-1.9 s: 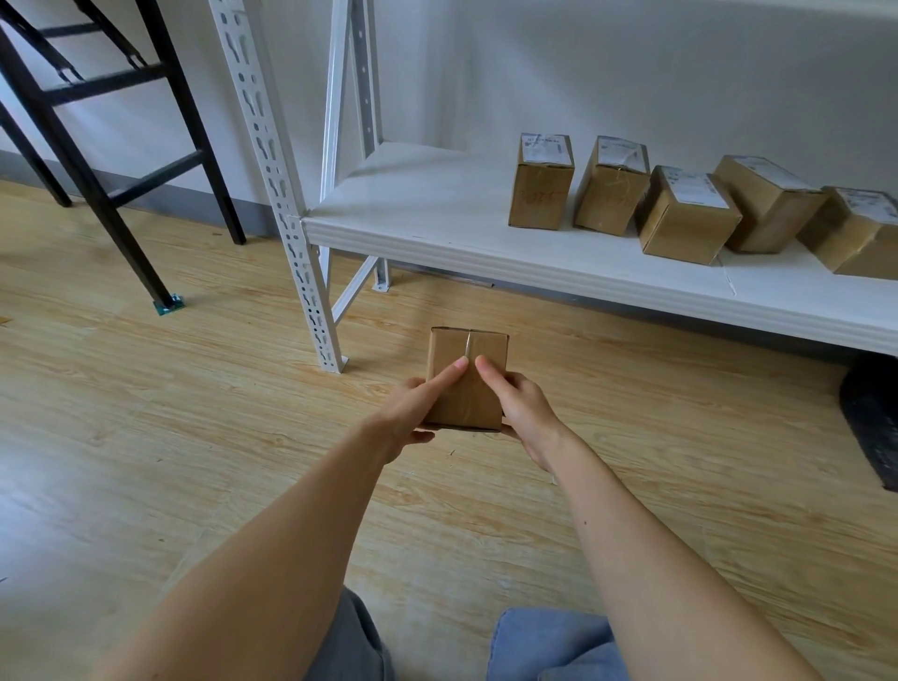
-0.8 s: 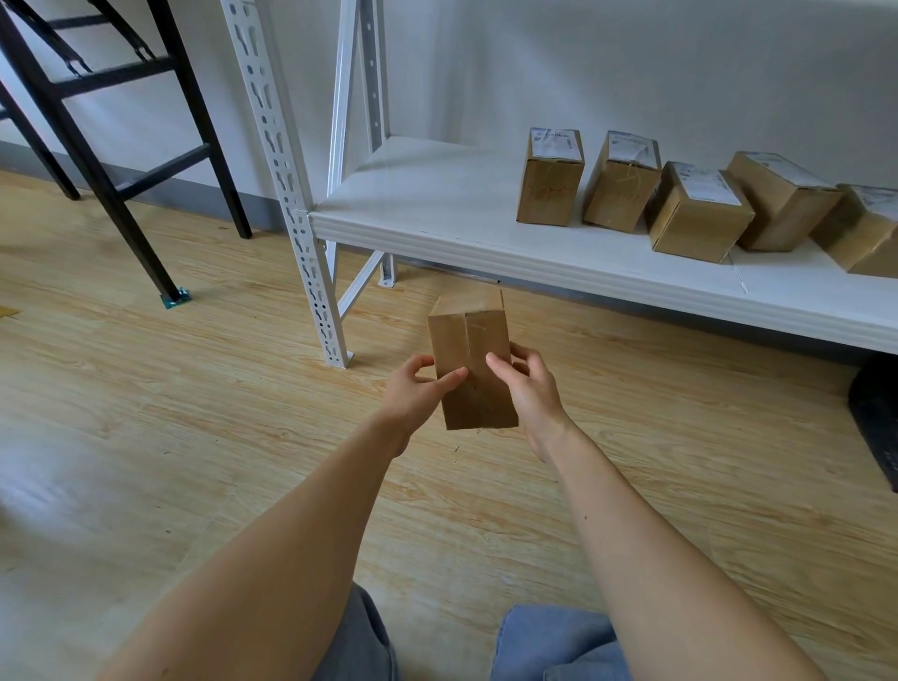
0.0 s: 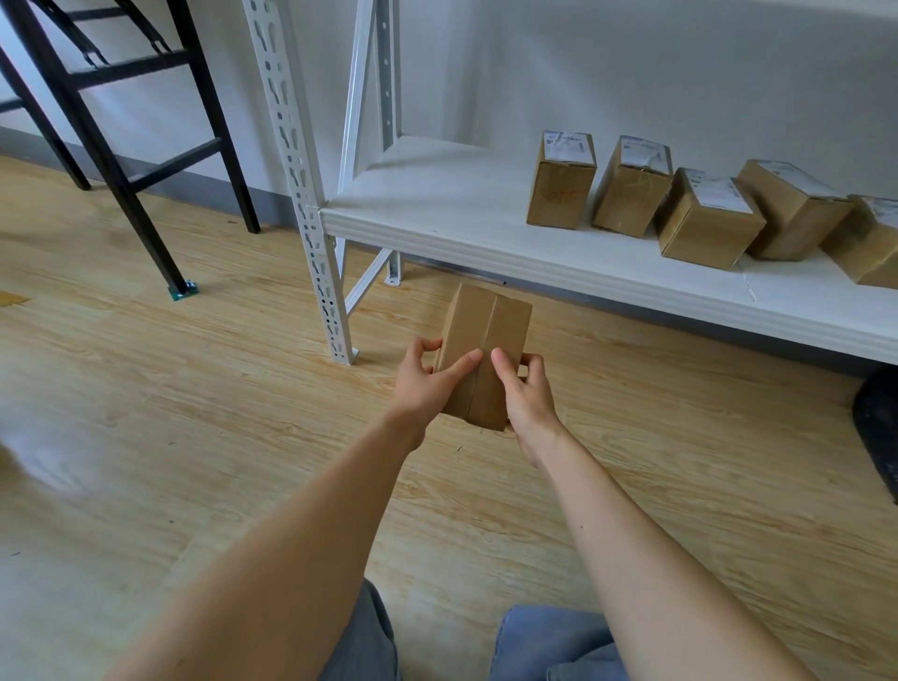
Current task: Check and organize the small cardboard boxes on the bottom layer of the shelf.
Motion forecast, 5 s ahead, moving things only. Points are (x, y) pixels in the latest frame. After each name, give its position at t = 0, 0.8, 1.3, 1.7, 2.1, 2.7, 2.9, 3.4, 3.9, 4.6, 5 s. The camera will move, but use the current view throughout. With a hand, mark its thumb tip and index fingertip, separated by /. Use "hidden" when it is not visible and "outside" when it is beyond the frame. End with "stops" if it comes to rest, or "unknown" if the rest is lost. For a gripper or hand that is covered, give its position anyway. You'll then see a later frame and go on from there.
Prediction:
small cardboard box with white label: (481, 354) (483, 364) (475, 369) (475, 365) (478, 375) (482, 370) (479, 371) (481, 378) (478, 374) (477, 379) (476, 371)
left hand: (480, 350)/(447, 346) (488, 352)/(448, 336) (466, 351)/(447, 358) (473, 360)/(464, 358) (481, 371)/(451, 332) (444, 342)/(448, 329) (472, 359)/(436, 329) (473, 355)/(443, 360) (444, 358)/(446, 378) (476, 364)/(465, 355) (461, 357)/(437, 372)
right hand: (493, 347)/(501, 356) (499, 329)/(490, 348) (479, 357)/(501, 356) (484, 351)/(485, 349) (493, 349)/(488, 353) (501, 363)/(503, 349) (498, 347)/(508, 342) (487, 361)/(481, 371) (505, 354)/(509, 353) (480, 362)/(479, 379) (507, 350)/(511, 339)

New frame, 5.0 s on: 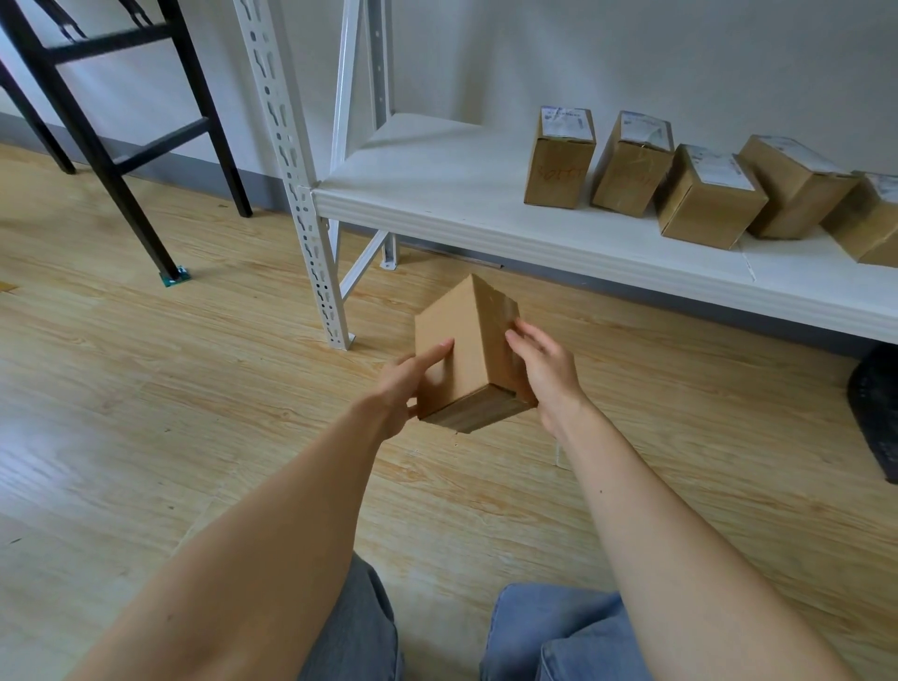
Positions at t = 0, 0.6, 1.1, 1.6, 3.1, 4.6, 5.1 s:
small cardboard box with white label: (473, 354) (480, 355) (471, 355) (476, 357) (434, 169) (407, 139) (407, 139)
left hand: (458, 339)/(434, 356) (454, 325)/(443, 340) (467, 342)/(454, 319) (458, 319)/(455, 342) (428, 190)/(417, 157) (442, 86)/(434, 45) (527, 130)/(519, 148)
right hand: (504, 332)/(508, 321) (488, 335)/(512, 344) (492, 321)/(493, 332) (529, 313)/(494, 336) (435, 205)/(459, 159) (524, 123)/(545, 84) (593, 143)/(601, 155)

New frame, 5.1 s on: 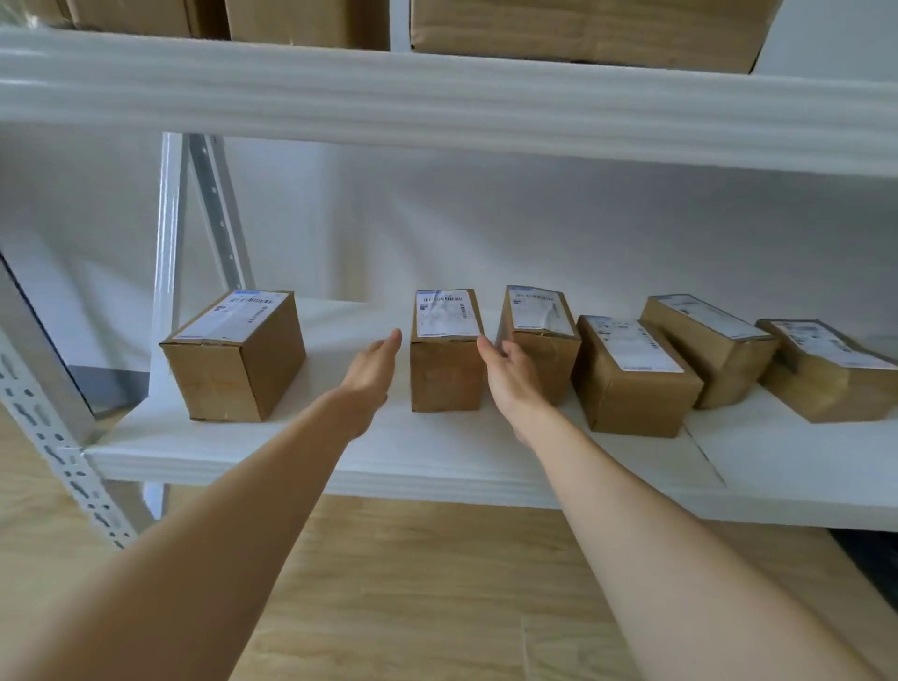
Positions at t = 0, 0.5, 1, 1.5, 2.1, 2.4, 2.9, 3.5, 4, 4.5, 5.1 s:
small cardboard box with white label: (448, 350) (435, 352) (414, 454) outside outside outside outside outside outside outside outside
left hand: (397, 330)/(395, 343) (392, 338)/(416, 352) (351, 468)/(376, 475) outside outside outside outside outside outside outside outside
right hand: (481, 336)/(496, 340) (466, 335)/(464, 347) (496, 421)/(445, 445) outside outside outside outside outside outside outside outside

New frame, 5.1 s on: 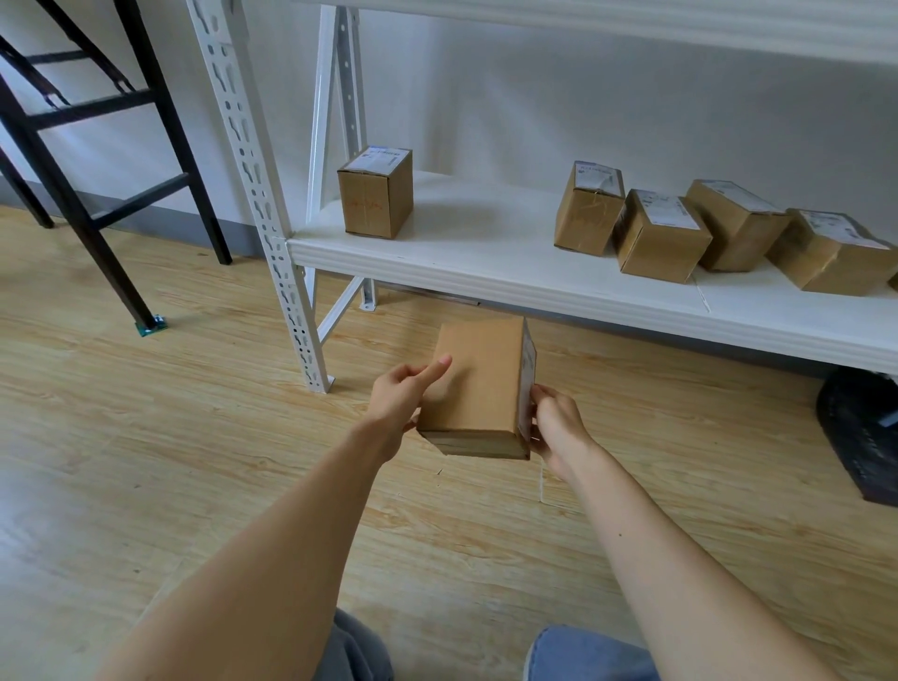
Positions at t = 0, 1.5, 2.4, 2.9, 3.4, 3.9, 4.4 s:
left hand: (450, 355)/(439, 379) (475, 372)/(460, 378) (477, 372)/(445, 349) (450, 373)/(446, 369) (472, 365)/(450, 356) (446, 342)/(429, 360) (465, 369)/(437, 344)
right hand: (534, 390)/(510, 388) (477, 370)/(497, 356) (486, 368)/(508, 376) (513, 361)/(525, 345) (477, 368)/(489, 377) (492, 355)/(502, 350) (483, 360)/(502, 377)

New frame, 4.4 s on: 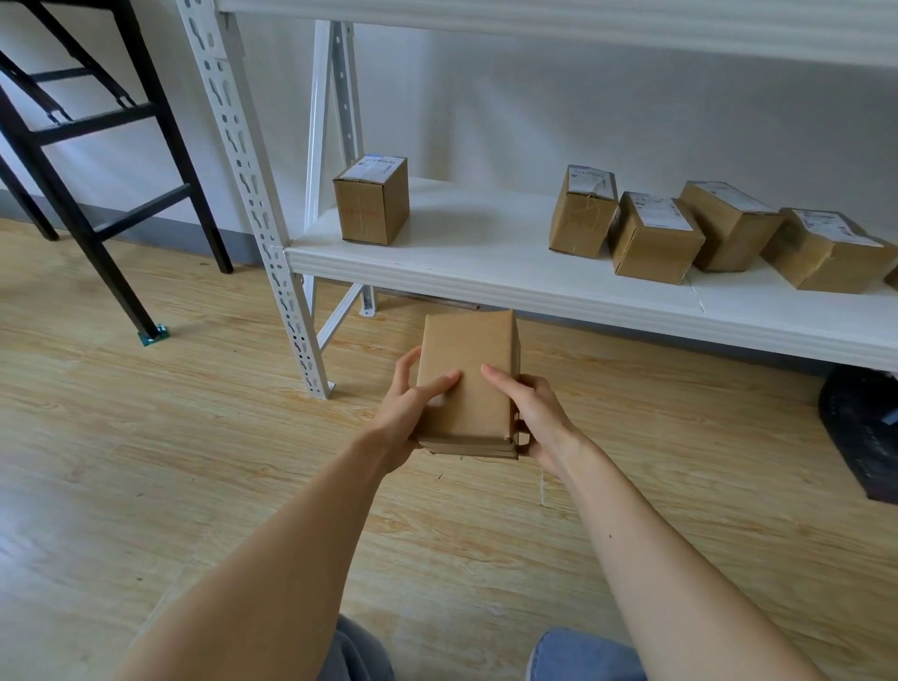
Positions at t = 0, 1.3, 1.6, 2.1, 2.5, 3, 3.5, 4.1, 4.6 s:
small cardboard box with white label: (467, 383) (469, 397) (475, 397) (473, 399) (471, 393) (466, 403) (465, 401) (466, 425) (470, 424)
left hand: (459, 373)/(432, 349) (463, 388)/(448, 354) (461, 380)/(455, 390) (469, 379)/(463, 383) (465, 388)/(460, 397) (434, 357)/(448, 399) (469, 374)/(435, 394) (482, 427)/(443, 370) (468, 391)/(447, 377)
right hand: (476, 363)/(497, 380) (486, 366)/(480, 383) (500, 363)/(488, 389) (486, 354)/(467, 386) (471, 388)/(480, 389) (502, 347)/(477, 377) (477, 381)/(487, 383) (489, 363)/(468, 391) (478, 388)/(504, 399)

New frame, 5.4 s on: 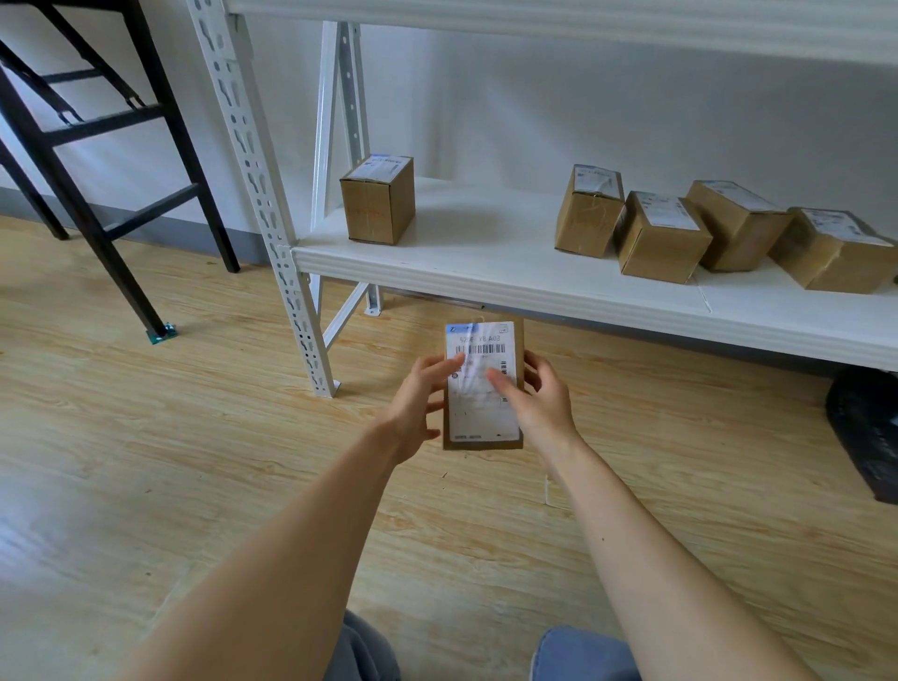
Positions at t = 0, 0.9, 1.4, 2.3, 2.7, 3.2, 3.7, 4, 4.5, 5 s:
small cardboard box with white label: (483, 385) (451, 219) (433, 202) stops
small cardboard box with wrinkled label: (589, 211) (589, 211) (589, 211) (589, 211) (589, 211) (586, 213) (585, 229) (556, 302) (543, 358) (544, 347)
left hand: (472, 354)/(462, 364) (440, 220)/(436, 216) (421, 197)/(421, 200) (473, 144)/(455, 134) (560, 185)/(544, 195) (563, 192)/(564, 212) (567, 215)/(554, 230) (541, 277)/(526, 297) (528, 317)/(520, 348) (531, 340)/(511, 347)
right hand: (485, 368)/(510, 346) (467, 217)/(469, 204) (443, 190)/(453, 193) (534, 156)/(556, 150) (612, 179)/(630, 182) (591, 199)/(589, 212) (606, 220)/(604, 234) (575, 294)/(574, 302) (533, 385)/(564, 346) (528, 419)/(555, 364)

